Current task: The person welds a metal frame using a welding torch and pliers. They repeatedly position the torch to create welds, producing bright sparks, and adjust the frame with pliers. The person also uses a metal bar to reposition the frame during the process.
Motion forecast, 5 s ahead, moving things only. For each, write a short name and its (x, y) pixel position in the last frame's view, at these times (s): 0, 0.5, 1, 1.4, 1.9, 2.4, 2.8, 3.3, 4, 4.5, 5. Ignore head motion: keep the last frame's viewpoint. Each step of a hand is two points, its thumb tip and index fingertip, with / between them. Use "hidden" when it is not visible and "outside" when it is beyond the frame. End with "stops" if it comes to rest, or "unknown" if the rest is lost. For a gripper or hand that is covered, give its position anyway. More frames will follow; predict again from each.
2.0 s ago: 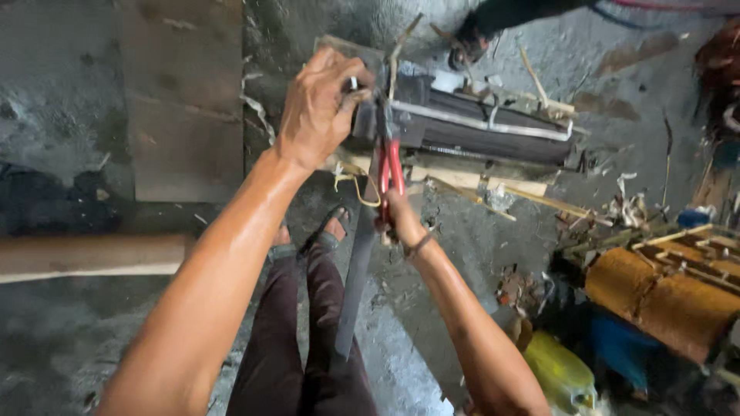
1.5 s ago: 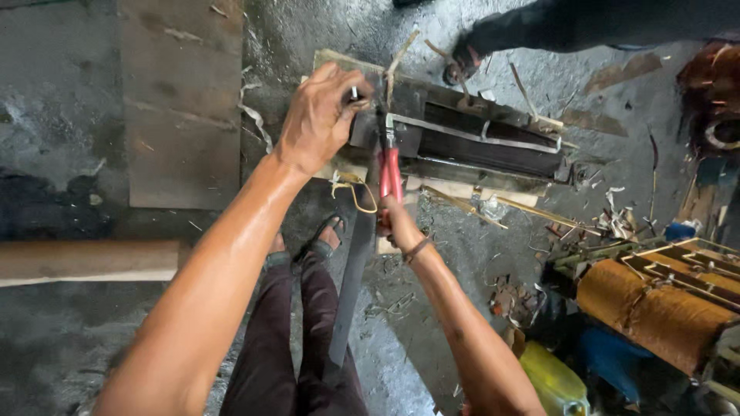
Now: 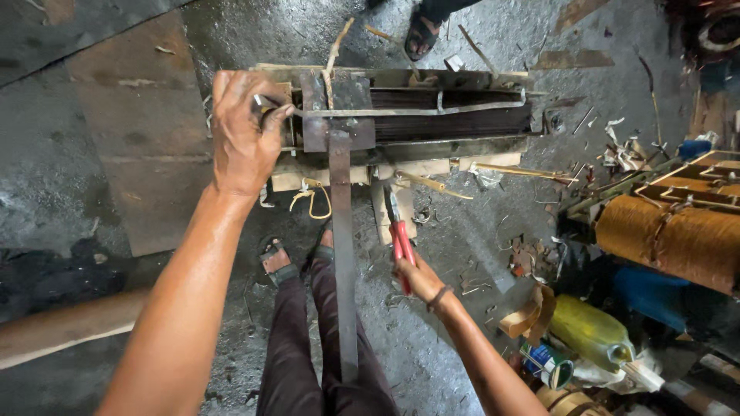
red-handled pliers: (399, 235) (394, 177) (394, 169) stops
left hand: (293, 107)/(278, 102) (290, 104)/(273, 106) (287, 106)/(273, 108) (289, 103)/(276, 103) (289, 100)/(277, 86) (269, 103)/(258, 88) (268, 100)/(256, 90) (272, 99)/(255, 86) (252, 107)/(249, 91) (263, 103)/(250, 85) (257, 106)/(257, 87)
right hand: (398, 261)/(394, 259) (389, 205)/(380, 201) (388, 199)/(388, 187) (387, 189)/(381, 199) (384, 188)/(380, 200) (378, 190)/(376, 199) (376, 189)/(375, 197) (379, 196)/(378, 200) stops

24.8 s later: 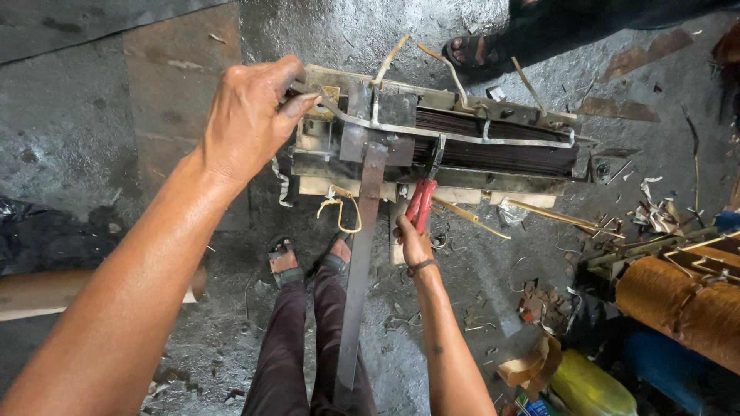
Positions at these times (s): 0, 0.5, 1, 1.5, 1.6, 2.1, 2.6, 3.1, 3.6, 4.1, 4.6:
red-handled pliers: (425, 187) (424, 188) (424, 189) (425, 189) (427, 189) (426, 189) (425, 190) (419, 203) (375, 325) (376, 354) (372, 351)
right hand: (401, 216)/(398, 225) (400, 218)/(397, 226) (400, 218)/(398, 224) (401, 218)/(399, 224) (401, 218)/(398, 225) (401, 219)/(397, 226) (401, 220)/(397, 224) (400, 236)/(406, 216) (367, 349)/(372, 343) (362, 370)/(370, 360) (360, 368)/(368, 359)

